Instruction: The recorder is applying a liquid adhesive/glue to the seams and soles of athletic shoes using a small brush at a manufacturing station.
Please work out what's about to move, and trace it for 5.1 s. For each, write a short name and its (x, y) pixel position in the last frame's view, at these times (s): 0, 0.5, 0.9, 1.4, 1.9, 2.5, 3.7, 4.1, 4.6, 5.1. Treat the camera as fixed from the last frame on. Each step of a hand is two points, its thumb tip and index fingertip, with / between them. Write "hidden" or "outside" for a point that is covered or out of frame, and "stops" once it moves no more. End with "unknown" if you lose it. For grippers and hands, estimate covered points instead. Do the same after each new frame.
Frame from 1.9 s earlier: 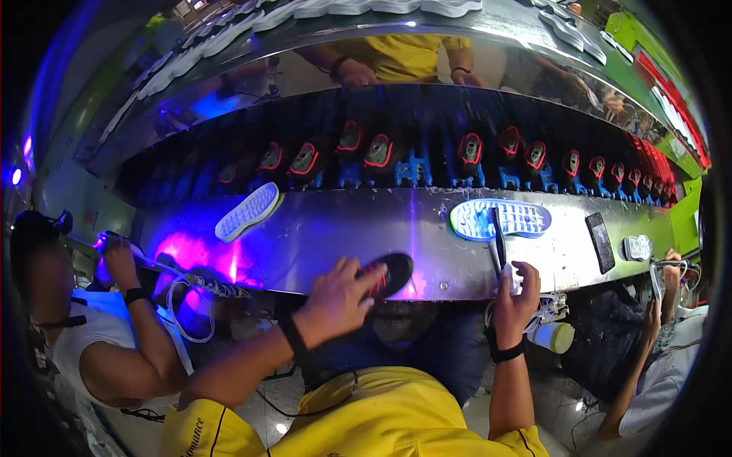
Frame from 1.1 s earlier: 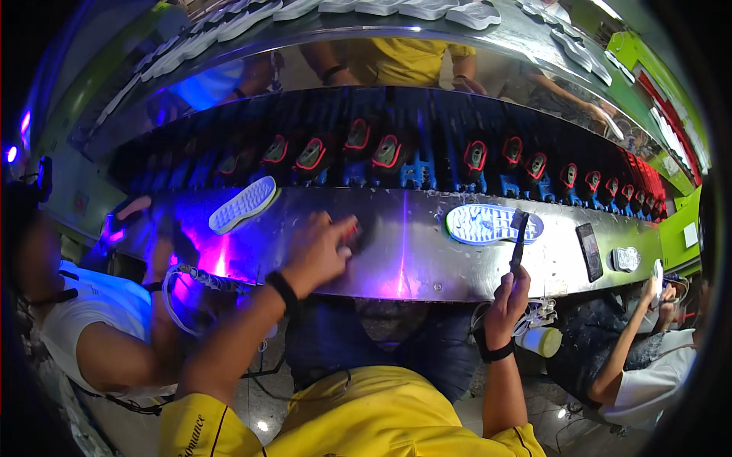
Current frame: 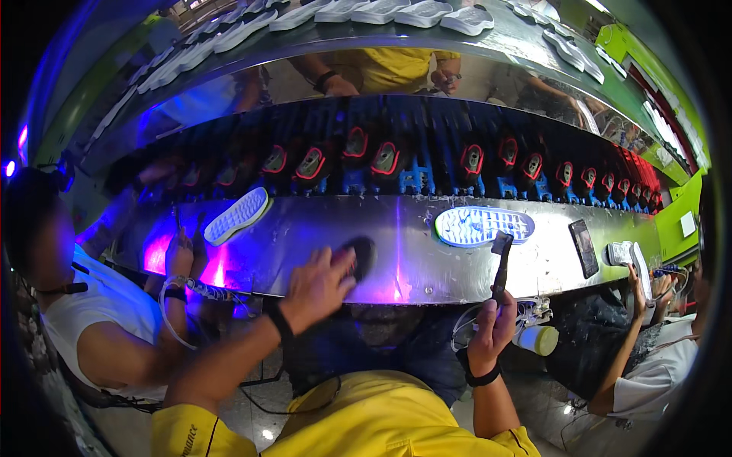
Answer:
small black glue brush: (501, 267) (502, 270) (504, 271) (490, 270) (490, 280) (430, 284) (356, 297) (343, 304) (336, 320) (344, 318)
black shoe upper with red trim: (351, 262) (364, 310) (348, 253) (362, 246) (349, 296) (310, 254) (306, 299) (303, 299) (301, 296) (311, 281)
left hand: (353, 282)/(352, 251) (361, 331)/(371, 303) (349, 278)/(351, 248) (359, 263)/(365, 234) (346, 317)/(356, 288) (297, 264)/(298, 235) (318, 320)/(305, 294) (314, 318)/(301, 294) (314, 317)/(301, 282) (320, 303)/(309, 257)
right hand: (493, 304)/(498, 289) (491, 307)/(497, 292) (491, 309)/(496, 295) (479, 308)/(487, 295) (476, 319)/(482, 303) (434, 312)/(438, 294) (362, 308)/(362, 304) (355, 316)/(353, 314) (349, 335)/(349, 325) (359, 338)/(358, 324)

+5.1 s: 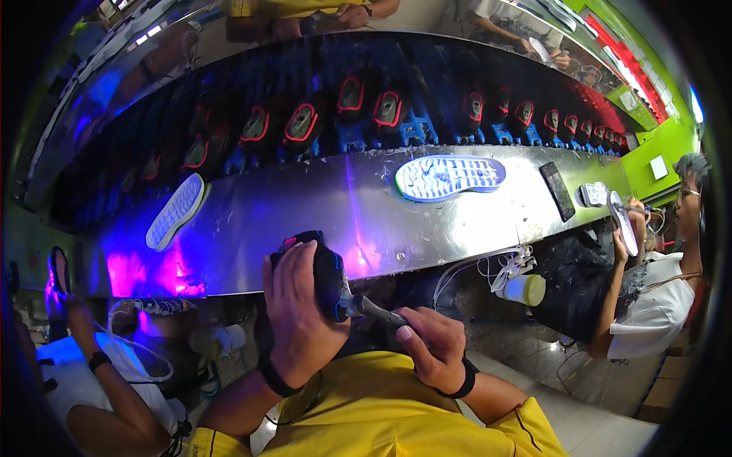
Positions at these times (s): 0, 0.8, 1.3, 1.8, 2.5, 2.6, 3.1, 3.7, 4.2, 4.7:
small black glue brush: (376, 311) (349, 240) (338, 246) (343, 240) (338, 282) (338, 290) (340, 283) (325, 276) (307, 261) (302, 253)
black shoe upper with red trim: (321, 274) (308, 228) (291, 214) (297, 255) (291, 269) (285, 268) (277, 256) (276, 257) (278, 267) (270, 274)
left hand: (335, 298)/(316, 243) (314, 260)/(296, 197) (292, 249)/(276, 188) (299, 287)/(264, 210) (290, 297)/(264, 214) (280, 287)/(259, 212) (261, 249)/(261, 211) (250, 233)/(260, 213) (242, 238)/(275, 253) (244, 262)/(285, 284)
right hand: (401, 330)/(396, 314) (376, 257)/(371, 237) (355, 260)/(354, 246) (365, 262)/(363, 247) (369, 300)/(366, 280) (369, 307)/(364, 289) (375, 302)/(370, 281) (368, 294)/(359, 271) (356, 273)/(342, 249) (344, 264)/(333, 236)

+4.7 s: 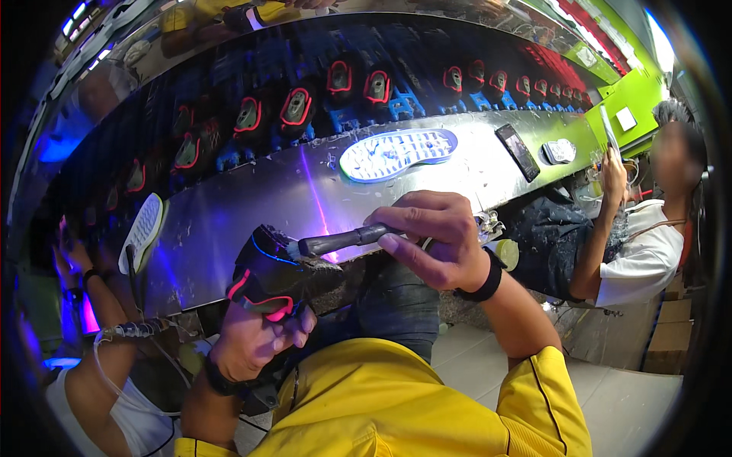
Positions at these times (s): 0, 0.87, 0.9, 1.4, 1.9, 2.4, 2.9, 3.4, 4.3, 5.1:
small black glue brush: (342, 240) (351, 237) (355, 239) (472, 211) (473, 225) (440, 220) (328, 233) (283, 252) (314, 282) (282, 231)
black shoe upper with red trim: (278, 273) (295, 268) (298, 263) (417, 95) (334, 104) hidden hidden hidden hidden hidden
black shoe upper with red trim: hidden hidden hidden hidden hidden (321, 108) (241, 266) (242, 290) (260, 266) (238, 221)
left hand: (255, 267)/(306, 280) (273, 258)/(307, 255) (268, 247)/(305, 244) (426, 92)/(410, 65) (371, 74)/(372, 64) (312, 94)/(316, 94) (260, 275)/(229, 235) (259, 297)/(234, 280) (276, 274)/(246, 235) (255, 246)/(227, 194)
right hand: (390, 243)/(373, 217) (385, 251)/(382, 240) (387, 254)/(384, 242) (480, 228)/(474, 221) (478, 240)/(474, 233) (451, 246)/(443, 241) (344, 254)/(346, 248) (301, 265)/(301, 260) (337, 300)/(334, 286) (304, 242)/(300, 227)

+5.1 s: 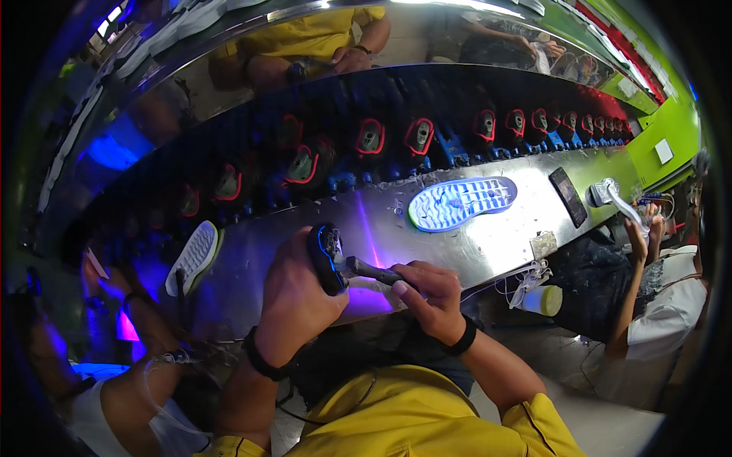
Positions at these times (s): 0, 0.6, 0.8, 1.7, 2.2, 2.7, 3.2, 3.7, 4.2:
small black glue brush: (375, 273) (372, 271) (379, 267) (413, 313) (414, 313) (434, 318) (455, 288) (464, 275) (464, 262)
black shoe upper with red trim: (327, 258) (305, 239) (320, 275) (357, 306) (354, 297) (351, 284) (372, 287) (364, 286) (380, 284)
left hand: (341, 284)/(317, 229) (321, 281)/(291, 220) (335, 300)/(299, 236) (368, 338)/(337, 258) (366, 326)/(337, 252) (347, 285)/(335, 241) (354, 304)/(354, 260) (332, 279)/(382, 295) (370, 301)/(396, 309)
right hand: (397, 286)/(393, 270) (391, 287)/(386, 280) (400, 285)/(391, 281) (442, 324)/(440, 308) (445, 326)/(443, 307) (468, 328)/(462, 311) (498, 294)/(498, 274) (499, 279)/(498, 258) (487, 272)/(483, 263)

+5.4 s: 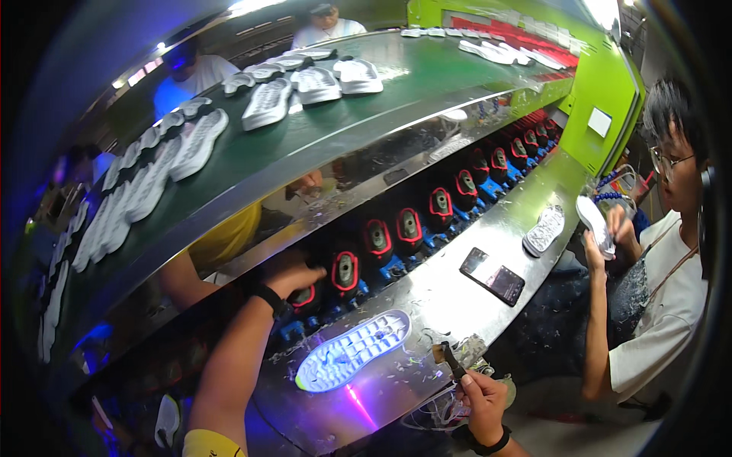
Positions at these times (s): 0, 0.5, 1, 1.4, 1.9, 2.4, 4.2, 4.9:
small black glue brush: hidden (406, 408) (302, 439) (287, 442) outside outside outside outside
black shoe upper with red trim: hidden (269, 357) (263, 452) outside outside (280, 445) (270, 450) (259, 440)
left hand: (328, 267)/(318, 250) (235, 376)/(248, 352) outside/(230, 449) outside outside outside/(242, 442) outside/(227, 429) outside/(217, 419)

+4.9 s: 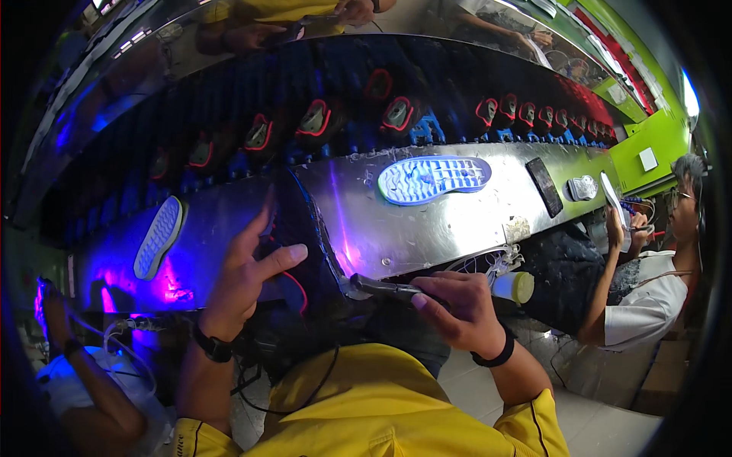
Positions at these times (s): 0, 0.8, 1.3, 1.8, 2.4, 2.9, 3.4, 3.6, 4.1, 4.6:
small black glue brush: (385, 289) (416, 248) (419, 240) (423, 250) (519, 224) (498, 235) (481, 244) (436, 248) (337, 263) (306, 277)
black shoe upper with red trim: (304, 243) (324, 254) (317, 264) (320, 262) (461, 122) (381, 124) hidden hidden hidden hidden
black shoe upper with red trim: hidden hidden hidden hidden hidden hidden (347, 96) (277, 170) (255, 296) (262, 314)
left hand: (303, 252)/(284, 196) (315, 247)/(332, 243) (309, 258)/(349, 280) (318, 259)/(359, 286) (474, 120)/(459, 93) (424, 83)/(420, 74) (328, 76)/(335, 74) (282, 181)/(271, 150) (277, 306)/(244, 271) (281, 324)/(256, 303)
right hand: (417, 300)/(412, 283) (461, 259)/(461, 236) (462, 248)/(450, 224) (452, 256)/(449, 243) (527, 240)/(520, 235) (510, 252)/(504, 249) (491, 260)/(482, 256) (448, 269)/(444, 261) (358, 282)/(357, 286) (323, 289)/(324, 287)

